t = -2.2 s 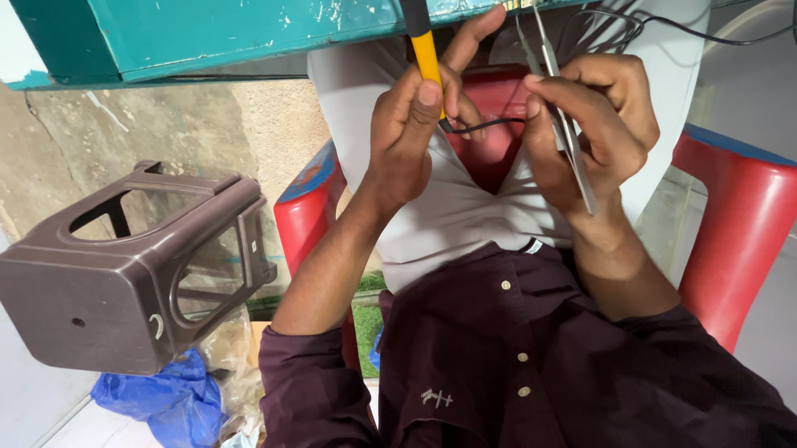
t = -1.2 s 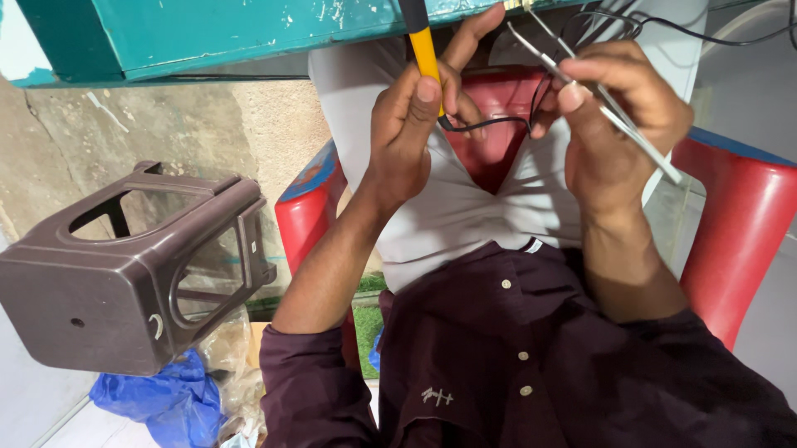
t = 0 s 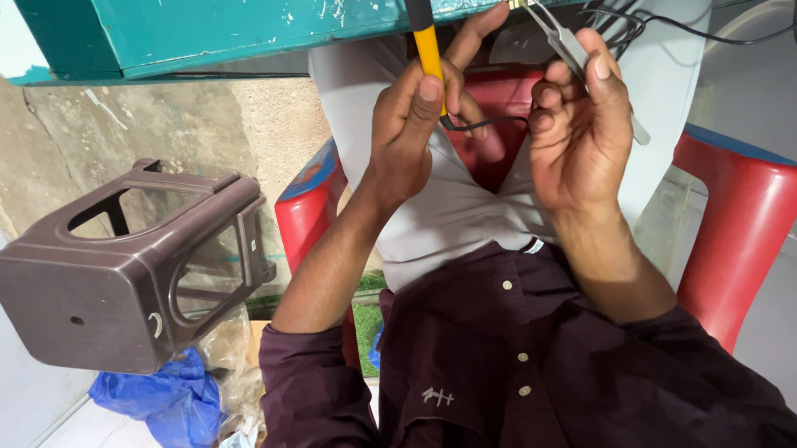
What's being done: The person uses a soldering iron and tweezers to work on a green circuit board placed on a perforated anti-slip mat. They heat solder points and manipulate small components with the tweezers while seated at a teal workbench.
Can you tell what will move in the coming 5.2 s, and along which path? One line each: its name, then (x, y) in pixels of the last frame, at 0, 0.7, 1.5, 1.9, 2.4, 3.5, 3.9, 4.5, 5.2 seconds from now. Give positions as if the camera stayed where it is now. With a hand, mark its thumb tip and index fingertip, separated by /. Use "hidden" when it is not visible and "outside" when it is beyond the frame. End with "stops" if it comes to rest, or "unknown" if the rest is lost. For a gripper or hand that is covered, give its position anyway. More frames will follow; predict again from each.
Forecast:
metal tweezers: (592, 75) (618, 75) (590, 99) (575, 111) (564, 106) (588, 97) (627, 56) (628, 70) (611, 68)
right hand: (610, 64)/(587, 43) (639, 72)/(614, 42) (579, 98)/(579, 66) (557, 103)/(561, 77) (545, 80)/(554, 61) (575, 86)/(587, 54) (651, 48)/(621, 26) (673, 62)/(613, 34) (657, 65)/(600, 27)

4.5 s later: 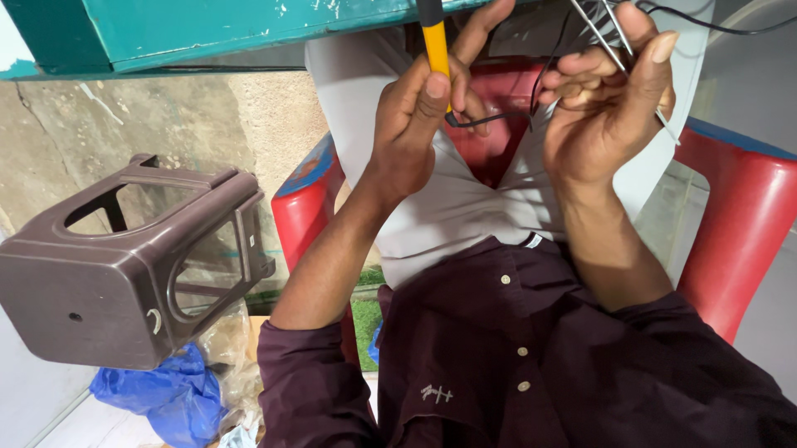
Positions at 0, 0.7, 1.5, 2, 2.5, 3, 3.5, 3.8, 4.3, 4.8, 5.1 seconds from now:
metal tweezers: (629, 62) (612, 60) (609, 70) (607, 59) (610, 68) (611, 77) (593, 84) (590, 84) (592, 96) (620, 92) (612, 89)
right hand: (675, 54)/(615, 25) (659, 57)/(601, 18) (652, 73)/(605, 26) (647, 56)/(600, 7) (644, 62)/(602, 18) (632, 77)/(614, 25) (594, 69)/(593, 12) (586, 75)/(590, 17) (591, 86)/(593, 32) (621, 77)/(617, 25) (618, 79)/(610, 30)

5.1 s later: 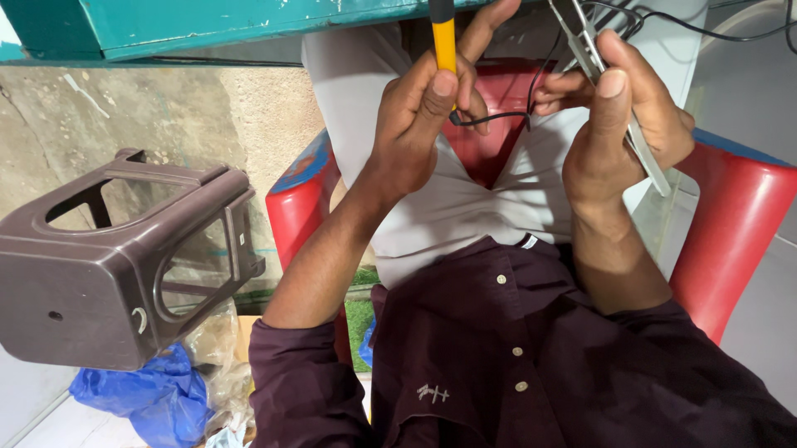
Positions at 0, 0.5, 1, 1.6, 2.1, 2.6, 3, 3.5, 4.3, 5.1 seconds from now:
yellow and black soldering iron: (443, 26) (442, 25) (442, 25) (441, 25) (440, 23) (443, 24) (443, 25) (450, 31) (455, 30) (450, 46)
metal tweezers: (610, 93) (632, 88) (606, 95) (570, 99) (570, 96) (602, 56) (597, 49) (589, 45) (600, 52) (562, 57)
left hand: (442, 75)/(458, 111) (443, 73)/(457, 109) (443, 75)/(457, 111) (440, 74)/(457, 109) (438, 74)/(455, 109) (439, 72)/(456, 107) (443, 75)/(457, 111) (448, 78)/(463, 113) (453, 79)/(468, 109) (457, 86)/(463, 117)
right hand: (617, 83)/(609, 35) (643, 63)/(610, 35) (605, 84)/(606, 38) (553, 89)/(559, 65) (553, 91)/(558, 64) (626, 58)/(596, 21) (630, 51)/(595, 26) (624, 47)/(589, 18) (638, 61)/(607, 36) outside

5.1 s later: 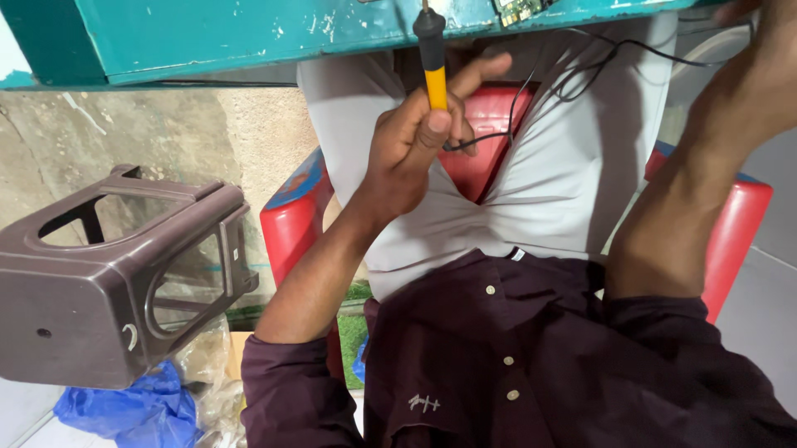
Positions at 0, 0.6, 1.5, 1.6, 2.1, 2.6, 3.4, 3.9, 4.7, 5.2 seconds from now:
yellow and black soldering iron: (435, 73) (465, 133) (490, 122) (502, 133) (563, 170) (670, 138) (757, 80) (757, 111) (613, 141) (615, 123)
metal tweezers: (541, 83) (497, 90) (483, 84) (491, 90) (489, 115) (389, 80) hidden hidden (261, 102) (315, 79)
green circuit board: (521, 6) (521, 6) (521, 6) (521, 6) (521, 6) (521, 6) (521, 6) (492, 5) (489, 29) (489, 29)
left hand: (441, 111)/(449, 138) (463, 175)/(486, 200) (486, 156)/(492, 157) (491, 160)/(499, 152) (509, 176)/(525, 149) (435, 133)/(426, 77) unknown
right hand: (773, 0)/(739, 6) (492, 133)/(503, 138) (484, 161)/(499, 158) (477, 150)/(504, 145) (513, 172)/(535, 185) (642, 179)/(685, 135) (734, 100)/(783, 57) (735, 128)/(778, 96) (592, 155)/(624, 118) (603, 134)/(635, 104)

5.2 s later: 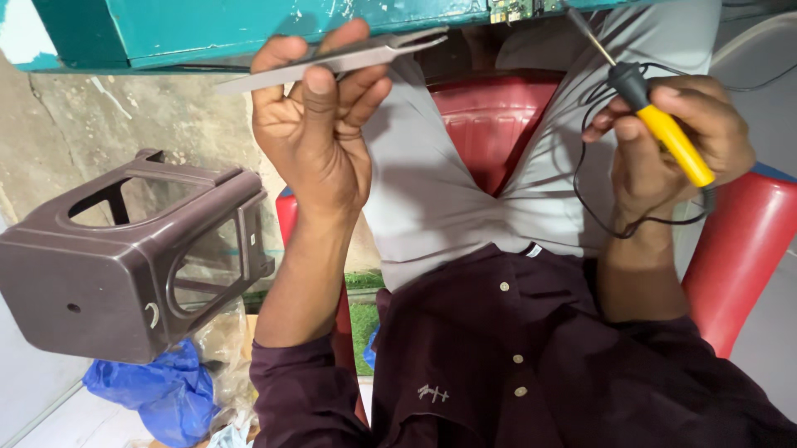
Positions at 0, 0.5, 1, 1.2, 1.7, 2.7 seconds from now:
yellow and black soldering iron: (648, 113) (639, 131) (634, 149) (630, 128) (618, 125) (611, 117)
metal tweezers: (334, 63) (359, 88) (362, 93) (368, 95) (383, 99) (385, 90)
left hand: (308, 74)/(301, 51) (372, 105)/(346, 76) (377, 107)/(354, 84) (382, 110)/(363, 81) (398, 116)/(384, 80) (401, 107)/(385, 71)
right hand: (634, 125)/(671, 93) (616, 139)/(656, 107) (607, 159)/(642, 126) (604, 125)/(642, 100) (588, 125)/(621, 99) (582, 113)/(615, 91)

